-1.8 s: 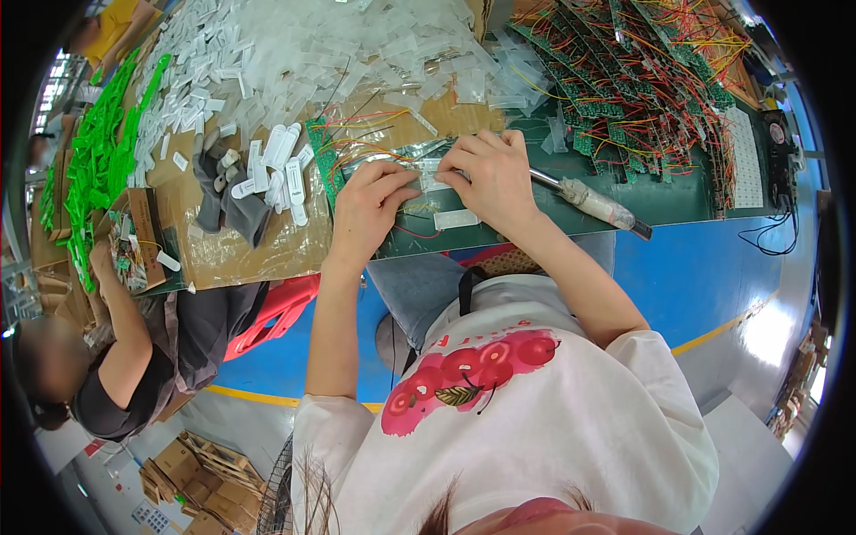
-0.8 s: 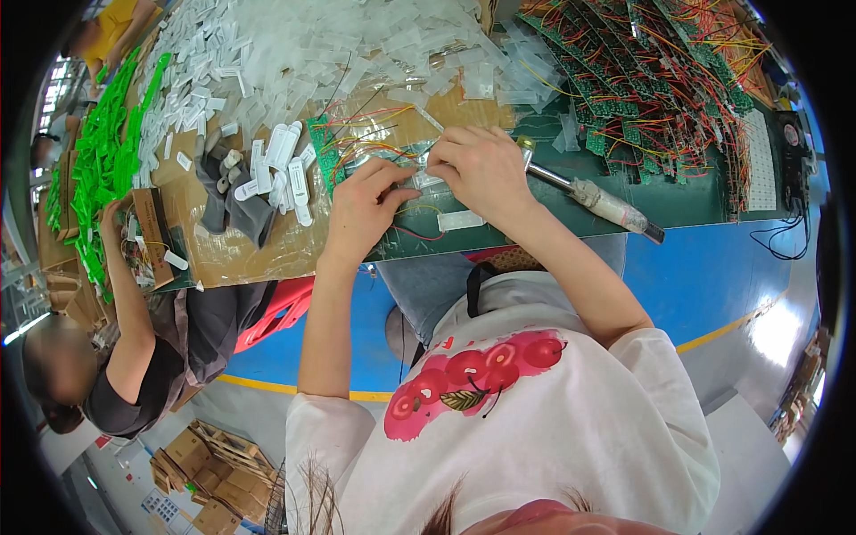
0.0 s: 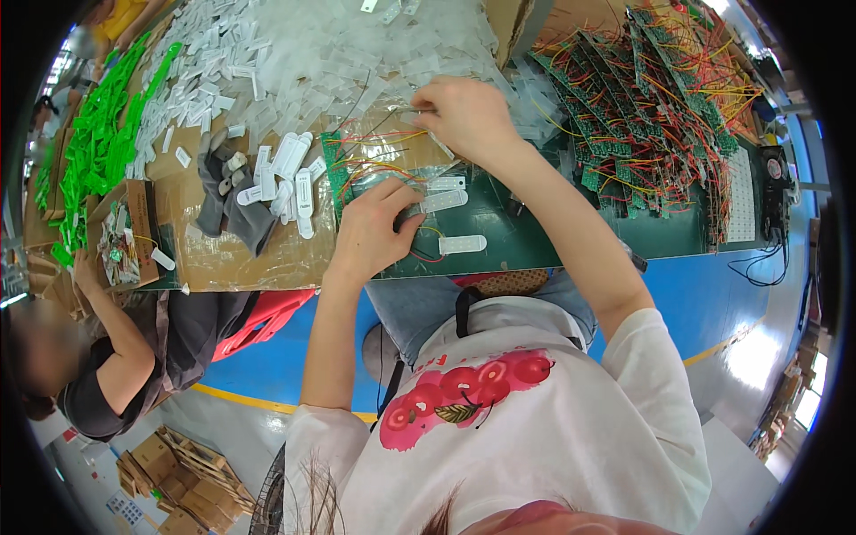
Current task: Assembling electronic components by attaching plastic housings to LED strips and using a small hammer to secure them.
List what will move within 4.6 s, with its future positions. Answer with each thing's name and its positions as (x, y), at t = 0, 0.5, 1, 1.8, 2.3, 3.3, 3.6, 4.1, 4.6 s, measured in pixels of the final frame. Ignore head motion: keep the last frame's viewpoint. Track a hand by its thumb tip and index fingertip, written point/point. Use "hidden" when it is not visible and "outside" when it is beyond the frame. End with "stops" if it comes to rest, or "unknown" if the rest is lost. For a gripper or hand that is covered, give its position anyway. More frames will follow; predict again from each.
small hammer with wrapped handle: (562, 227) (562, 227) (562, 227) (562, 227) (562, 227) (525, 230) (491, 193) (487, 195) (525, 212)
translucent plastic cover: (411, 118) (434, 121) (467, 150) (440, 209) (437, 210) (444, 205) stops
right hand: (422, 120)/(424, 112) (449, 130)/(444, 119) (477, 160)/(477, 142) (452, 217)/(443, 203) (450, 216)/(444, 205) (497, 233)/(491, 190) (465, 212)/(468, 189) (463, 211)/(463, 193) (498, 209)/(485, 182)

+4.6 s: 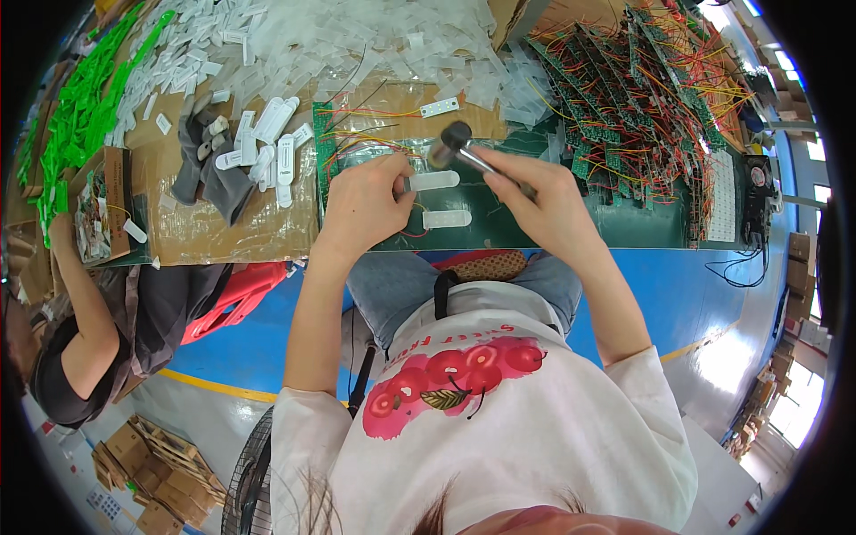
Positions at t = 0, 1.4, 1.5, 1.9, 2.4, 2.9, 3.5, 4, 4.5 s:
small hammer with wrapped handle: (519, 186) (505, 172) (471, 176) (496, 153) (507, 150) (569, 160) stops
corded soldering iron: hidden hidden hidden hidden (687, 248) (687, 248) (687, 248) (639, 240) (663, 271)
white housing with LED strip inside: (435, 181) (446, 180) (417, 185) (409, 183) (398, 171) (380, 165) hidden hidden hidden
translucent plastic cover: (435, 181) (446, 180) (417, 185) (409, 183) (398, 171) (380, 165) hidden hidden hidden
left hand: (409, 195)/(406, 177) (419, 193)/(411, 170) (397, 198)/(391, 177) (390, 194)/(387, 175) (382, 181)/(376, 163) (368, 155)/(355, 149) (631, 225)/(628, 226) (630, 217)/(617, 225) (618, 217)/(612, 219)
right hand: (489, 184)/(477, 157) (471, 184)/(479, 156) (449, 186)/(460, 160) (467, 144)/(482, 142) (468, 151)/(488, 129) (608, 252)/(636, 238) (661, 266)/(673, 275) (640, 238)/(644, 243) (664, 278)/(661, 281)

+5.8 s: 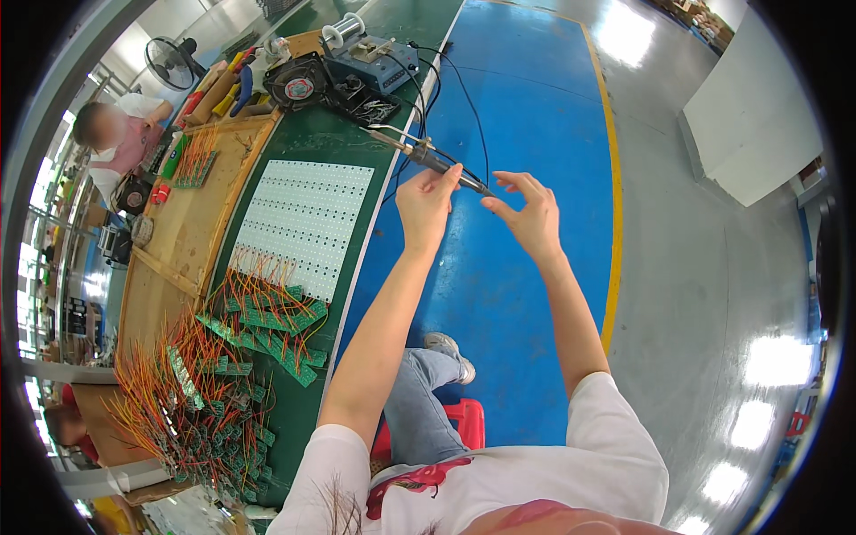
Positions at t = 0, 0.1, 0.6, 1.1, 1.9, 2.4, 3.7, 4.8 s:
corded soldering iron: (429, 159) (434, 156) (454, 75) (401, 23) (395, 26) (396, 29) (368, 71) (364, 79)
left hand: (461, 166)/(459, 183) (462, 161)/(459, 181) (429, 190)/(407, 180) (368, 297)/(344, 271) (366, 298)/(348, 272) stops
right hand: (485, 198)/(499, 192) (477, 199)/(493, 183) (472, 123)/(478, 126) (416, 44)/(423, 49) (408, 43)/(418, 48) (399, 44)/(413, 44) (410, 69)/(417, 65) (395, 73)/(391, 68)

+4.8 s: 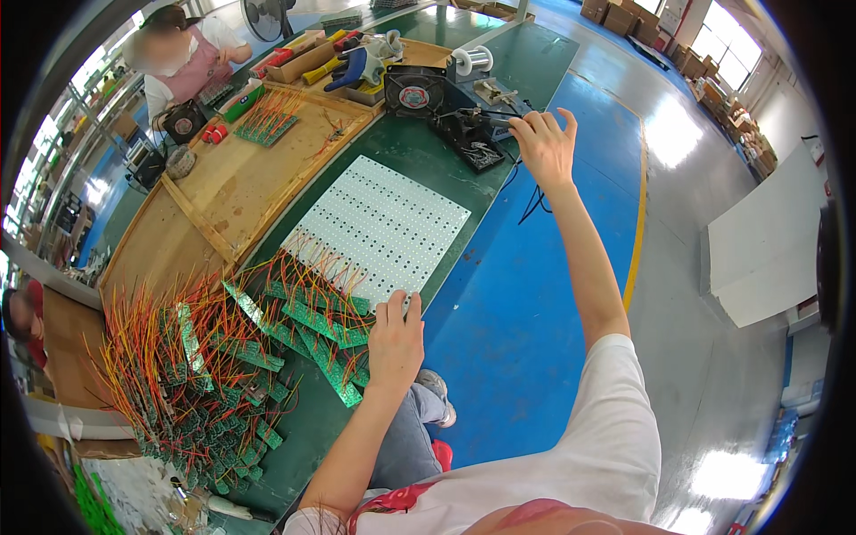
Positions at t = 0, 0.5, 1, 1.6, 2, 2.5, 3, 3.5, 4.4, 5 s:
small hammer with wrapped handle: (211, 502) (211, 502) (211, 502) (211, 502) (208, 501) (200, 517) stops
left hand: (420, 327)/(414, 295) (427, 326)/(414, 294) (450, 385)/(448, 364) outside/(215, 532) (211, 514)/(203, 512) (223, 526)/(217, 523) (211, 529)/(207, 527) (210, 527)/(204, 523) (201, 510)/(195, 509) (218, 509)/(214, 506)
right hand: (515, 127)/(514, 121) (518, 124)/(532, 110) (489, 235)/(493, 219) (263, 511)/(239, 496) (250, 491)/(227, 480) (221, 510)/(218, 505) (218, 507)/(213, 501) stops

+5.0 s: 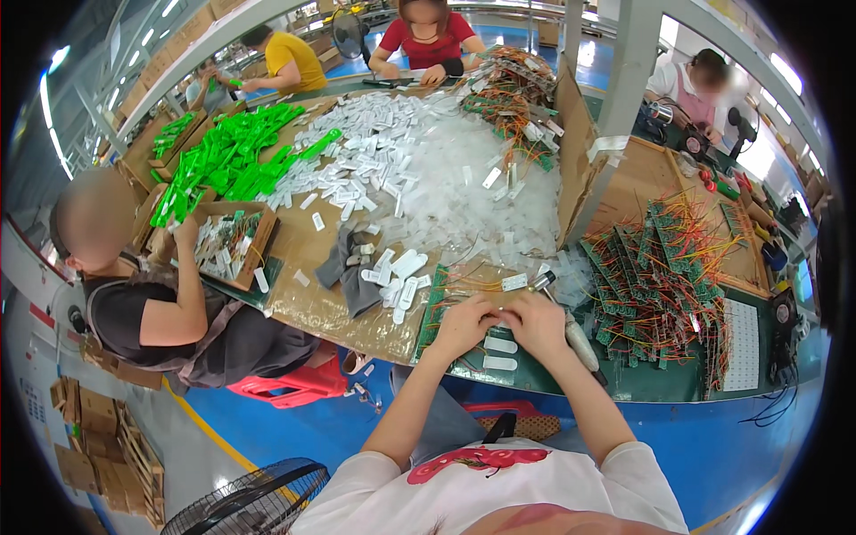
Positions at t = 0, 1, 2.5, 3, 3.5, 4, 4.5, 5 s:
white plastic housing: hidden hidden (410, 250) (526, 311) (531, 324) (515, 329) (507, 319) (499, 326)
left hand: (497, 321)/(495, 315) (480, 283)/(475, 280) (400, 255)/(393, 251) (495, 311)/(493, 300) (495, 323)/(495, 317) (490, 316)/(486, 308) (493, 319)/(492, 313) (481, 322)/(480, 316)
right hand: (504, 316)/(510, 312) (502, 324)/(505, 320) (506, 324)/(510, 309) (536, 318)/(540, 306) (539, 328)/(541, 323) (521, 330)/(523, 325) (512, 318)/(515, 312) (507, 323)/(511, 320)

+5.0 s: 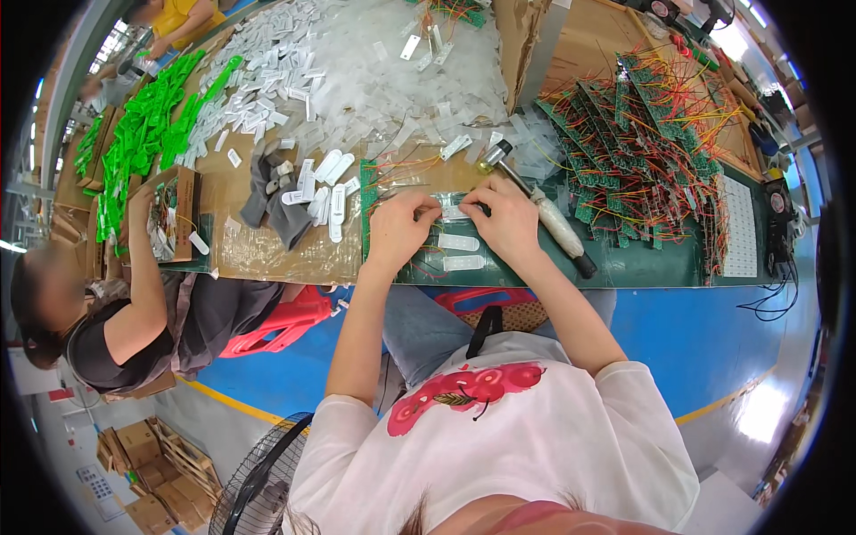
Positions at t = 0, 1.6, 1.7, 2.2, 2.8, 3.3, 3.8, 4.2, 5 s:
translucent plastic cover: hidden hidden hidden hidden hidden hidden hidden (451, 120) (499, 229)
right hand: (465, 207)/(469, 203) (469, 207)/(472, 204) (458, 207)/(461, 202) (460, 210)/(465, 206) (458, 203)/(463, 201) (460, 206)/(464, 203) (461, 200)/(465, 197) (457, 124)/(448, 106) (511, 240)/(506, 220)

